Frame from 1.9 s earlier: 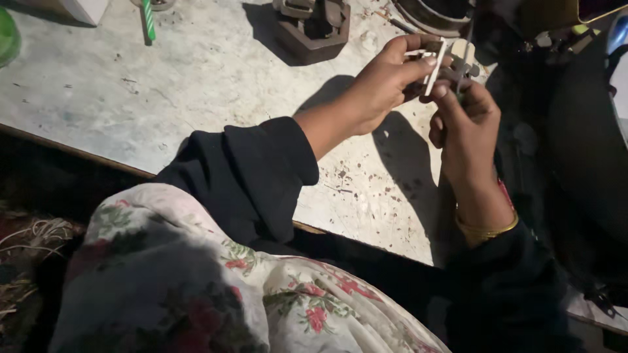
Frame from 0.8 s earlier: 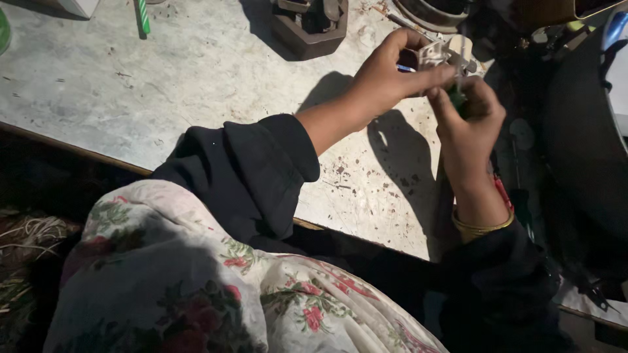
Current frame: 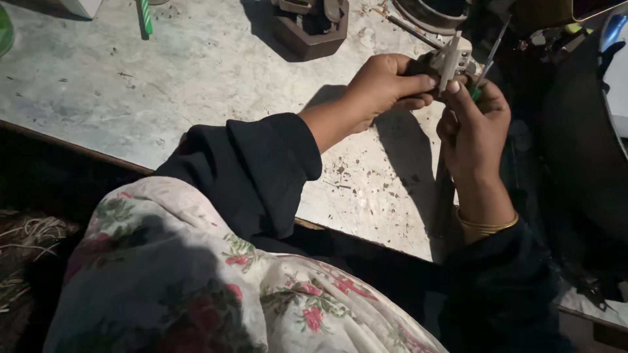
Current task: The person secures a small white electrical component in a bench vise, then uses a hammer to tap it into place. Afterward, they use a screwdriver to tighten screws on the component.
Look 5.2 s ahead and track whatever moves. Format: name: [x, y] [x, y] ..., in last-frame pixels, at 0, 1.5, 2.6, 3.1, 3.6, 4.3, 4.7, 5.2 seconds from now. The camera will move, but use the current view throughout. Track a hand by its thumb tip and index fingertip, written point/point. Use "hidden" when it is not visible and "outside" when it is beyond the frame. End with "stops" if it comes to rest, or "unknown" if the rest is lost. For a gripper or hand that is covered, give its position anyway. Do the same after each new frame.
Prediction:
small white electrical socket: [449, 63] [445, 61] [441, 65] [444, 70] [427, 72] stops
green-handled screwdriver: [479, 83] [471, 84] [467, 86] [469, 84] [464, 85] [460, 86] [457, 88] [455, 89]
left hand: [433, 80]/[432, 81] [439, 84]/[422, 93] [443, 91]/[427, 96] [446, 94]/[441, 80] [432, 88]/[429, 85] [430, 88]/[422, 87] stops
right hand: [455, 84]/[457, 84] [444, 87]/[451, 85] [448, 89]/[454, 89] [447, 91]/[454, 90] [440, 93]/[450, 90] stops

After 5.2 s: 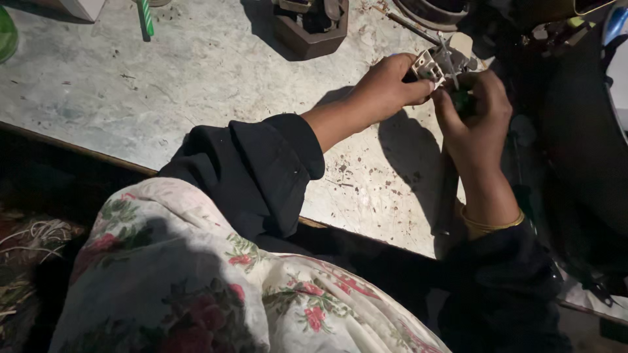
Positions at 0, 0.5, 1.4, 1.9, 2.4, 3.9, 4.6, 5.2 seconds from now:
small white electrical socket: [428, 70] [429, 69] [426, 67] [426, 68] [423, 70] [426, 78] [436, 97] [437, 98]
green-handled screwdriver: [456, 85] [457, 85] [455, 88] [456, 86] [453, 89] [457, 89] [473, 83] [478, 80]
left hand: [429, 86]/[424, 80] [430, 85]/[422, 80] [437, 85]/[434, 80] [438, 87]/[439, 78] [436, 85]/[436, 79] [440, 91]/[442, 74] [439, 76]/[448, 78] [442, 84]/[445, 77]
right hand: [441, 94]/[457, 90] [442, 94]/[458, 90] [446, 98]/[459, 93] [442, 97]/[458, 92] [442, 95]/[455, 92] [445, 100]/[459, 92] [456, 90]/[460, 87] [457, 85]/[458, 86]

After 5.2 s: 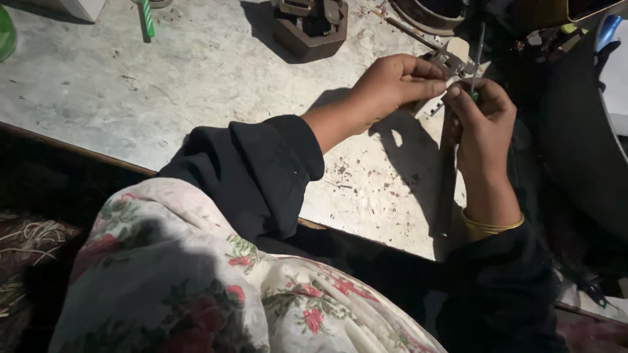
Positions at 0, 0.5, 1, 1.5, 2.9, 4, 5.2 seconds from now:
small white electrical socket: [434, 101] [439, 100] [431, 100] [431, 102] [427, 88] [428, 43] [422, 31]
green-handled screwdriver: [474, 84] [481, 85] [473, 88] [469, 87] [476, 85] [463, 87] [456, 95]
left hand: [439, 87]/[442, 80] [439, 84]/[435, 79] [433, 82]/[430, 77] [437, 84]/[433, 79] [434, 80]/[436, 74] [435, 54]/[441, 29] [434, 45]/[440, 16]
right hand: [453, 88]/[455, 90] [459, 86]/[465, 88] [450, 89]/[454, 89] [449, 91]/[453, 91] [452, 89]/[460, 81] [446, 91]/[460, 77] [467, 90]/[436, 90]

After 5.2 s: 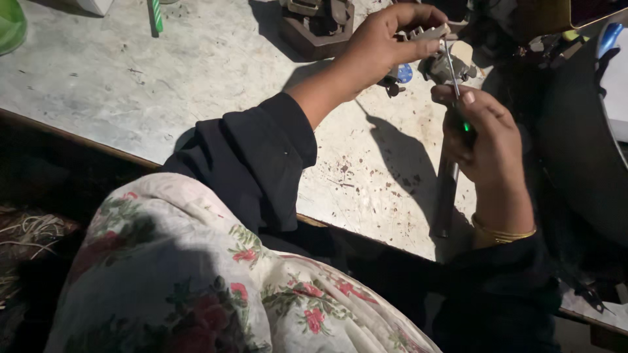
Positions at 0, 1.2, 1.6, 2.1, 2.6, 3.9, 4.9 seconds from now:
small white electrical socket: [426, 34] [422, 51] [418, 61] [435, 98] [427, 109] [431, 108] [440, 103]
green-handled screwdriver: [458, 98] [453, 99] [468, 100] [470, 103] [465, 102] [452, 101] [469, 100]
left hand: [437, 49]/[444, 20] [428, 60]/[431, 41] [428, 56]/[431, 53] [440, 101]/[446, 93] [434, 96]/[435, 90] [435, 92]/[429, 86] [438, 103]/[440, 93]
right hand: [470, 94]/[439, 93] [446, 107]/[444, 96] [454, 103]/[457, 103] [453, 106]/[464, 105] [449, 106]/[451, 103] [431, 113]/[448, 97] [453, 105]/[455, 104]

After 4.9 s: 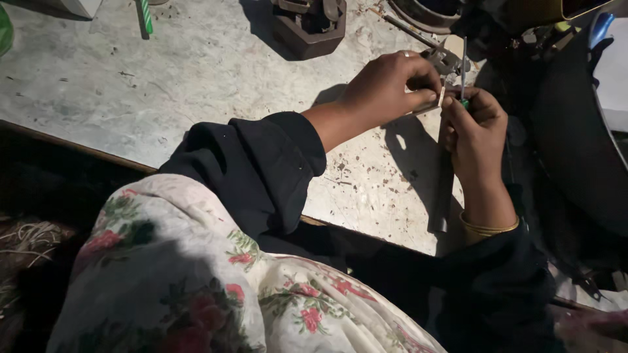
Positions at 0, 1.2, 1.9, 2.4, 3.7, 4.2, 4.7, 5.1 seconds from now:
small white electrical socket: [435, 98] [428, 86] [430, 87] [410, 51] [396, 57] stops
green-handled screwdriver: [463, 94] [460, 95] [460, 93] [446, 98] [432, 98] [426, 97] [429, 98] [434, 95]
left hand: [433, 97]/[434, 88] [427, 71]/[428, 64] [428, 71]/[432, 67] [412, 27]/[418, 30] [409, 36]/[409, 53] [407, 45]/[405, 56] [406, 44]/[404, 54] [408, 36]/[408, 48]
right hand: [447, 99]/[450, 99] [440, 105]/[450, 82] [444, 103]/[456, 80] [450, 104]/[442, 82] [443, 105]/[427, 92] [429, 112]/[421, 98] [423, 114]/[431, 89] [429, 109]/[436, 91]

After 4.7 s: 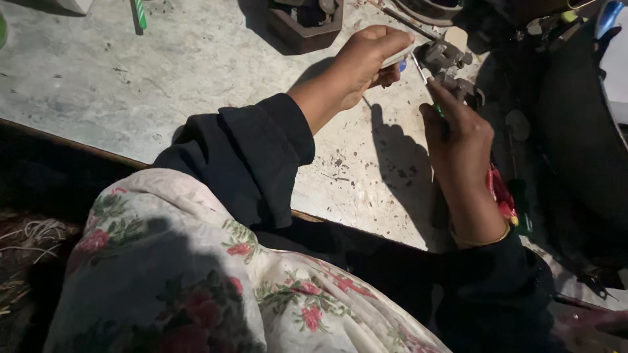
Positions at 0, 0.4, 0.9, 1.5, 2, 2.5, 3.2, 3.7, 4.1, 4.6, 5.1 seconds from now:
small white electrical socket: [396, 56] [400, 53] [408, 49] [402, 41] [387, 9] [386, 30] hidden hidden hidden hidden hidden
small dark electrical component: hidden hidden hidden hidden [384, 66] [384, 66] [393, 51] [391, 51] [389, 41] [403, 56] [408, 56]
left hand: [407, 37]/[405, 48] [409, 29]/[409, 42] [430, 49]/[421, 52] [429, 47]/[423, 44] [411, 13]/[400, 23] [389, 48]/[394, 13] [393, 61]/[388, 40] [410, 30]/[420, 19] [397, 17]/[405, 26] [410, 31]/[408, 40] [418, 42]/[419, 32]
right hand: [424, 109]/[432, 84] [431, 104]/[438, 85] [433, 101]/[436, 89] [428, 105]/[434, 92] [433, 102]/[437, 92] [421, 119]/[428, 88] [423, 119]/[428, 91] [433, 106]/[444, 77] [433, 106]/[442, 77] [429, 108]/[435, 79] [434, 110]/[438, 83]

